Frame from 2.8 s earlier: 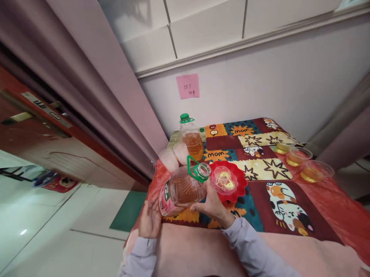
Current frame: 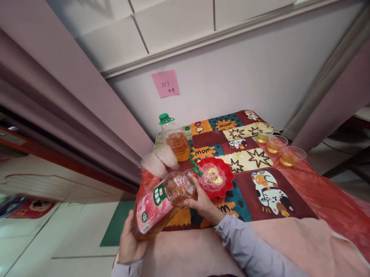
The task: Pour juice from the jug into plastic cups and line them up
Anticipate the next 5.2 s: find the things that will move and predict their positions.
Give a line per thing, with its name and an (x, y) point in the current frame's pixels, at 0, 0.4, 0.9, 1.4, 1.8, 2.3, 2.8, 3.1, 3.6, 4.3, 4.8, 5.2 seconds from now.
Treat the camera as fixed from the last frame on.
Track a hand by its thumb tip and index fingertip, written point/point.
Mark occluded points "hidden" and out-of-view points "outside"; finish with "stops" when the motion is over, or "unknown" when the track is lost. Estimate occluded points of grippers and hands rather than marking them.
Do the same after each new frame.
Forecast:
juice jug with pink label and green handle: (164, 202) (165, 200) (165, 198) (166, 197) (167, 195) stops
left hand: (136, 210)/(144, 199) (140, 208)/(143, 196) (141, 204)/(143, 194) (141, 202)/(144, 191) (142, 200)/(146, 190) (143, 198)/(146, 190) (143, 198)/(147, 190) (142, 197)/(147, 190) (142, 197)/(147, 190) (142, 197)/(147, 191) stops
right hand: (183, 205)/(185, 173) (183, 203)/(185, 175) (184, 200)/(185, 176) (186, 198)/(186, 174) (186, 197)/(187, 175) (187, 196)/(186, 175) stops

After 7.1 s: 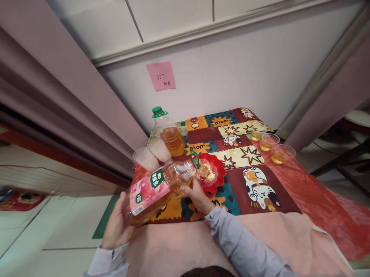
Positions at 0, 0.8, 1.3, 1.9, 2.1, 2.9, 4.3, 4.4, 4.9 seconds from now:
juice jug with pink label and green handle: (161, 189) (160, 188) (160, 188) (160, 188) (162, 188) (159, 194) (152, 194) stops
clear plastic cup: (206, 172) (206, 172) (206, 172) (206, 172) (206, 172) (206, 172) (203, 169) (203, 169) (264, 156)
left hand: (133, 193)/(138, 185) (134, 192)/(139, 184) (133, 193)/(138, 185) (132, 191)/(139, 185) (132, 195)/(140, 185) (147, 211)/(135, 185) (156, 216)/(136, 184) (157, 214)/(136, 183) (158, 212)/(136, 182)
right hand: (178, 187)/(179, 173) (178, 187)/(180, 173) (178, 187)/(179, 174) (178, 188)/(179, 170) (176, 193)/(183, 164) (156, 211)/(171, 180) (200, 173)/(204, 161) (200, 173)/(203, 161) (254, 163)/(263, 155)

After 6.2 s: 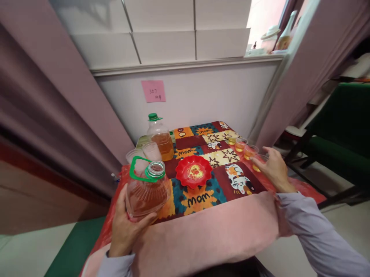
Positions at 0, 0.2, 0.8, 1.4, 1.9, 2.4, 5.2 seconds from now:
juice jug with pink label and green handle: (147, 192) (145, 199) (151, 206) (151, 202) (144, 190) (149, 188) (150, 193)
clear plastic cup: hidden hidden (151, 155) (154, 137) (194, 171) stops
left hand: (153, 208)/(125, 185) (151, 213)/(121, 192) (158, 228)/(122, 202) (156, 222)/(124, 197) (151, 209)/(122, 186) (155, 206)/(127, 183) (122, 204)/(122, 196)
right hand: (249, 156)/(260, 148) (212, 155)/(211, 153) (153, 154)/(153, 155) (158, 140)/(160, 142) (196, 171)/(194, 171) (194, 173)/(195, 158) (172, 186)/(178, 164)

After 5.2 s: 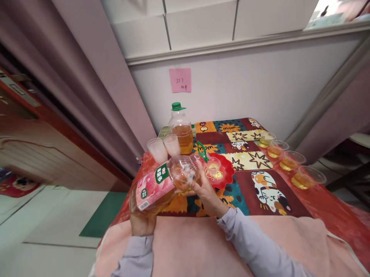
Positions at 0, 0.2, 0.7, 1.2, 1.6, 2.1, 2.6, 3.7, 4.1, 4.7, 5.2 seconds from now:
right hand: (188, 182)/(196, 158) (189, 181)/(194, 159) (191, 179)/(194, 161) (192, 177)/(193, 163) (193, 176)/(194, 162) (194, 176)/(194, 162) stops

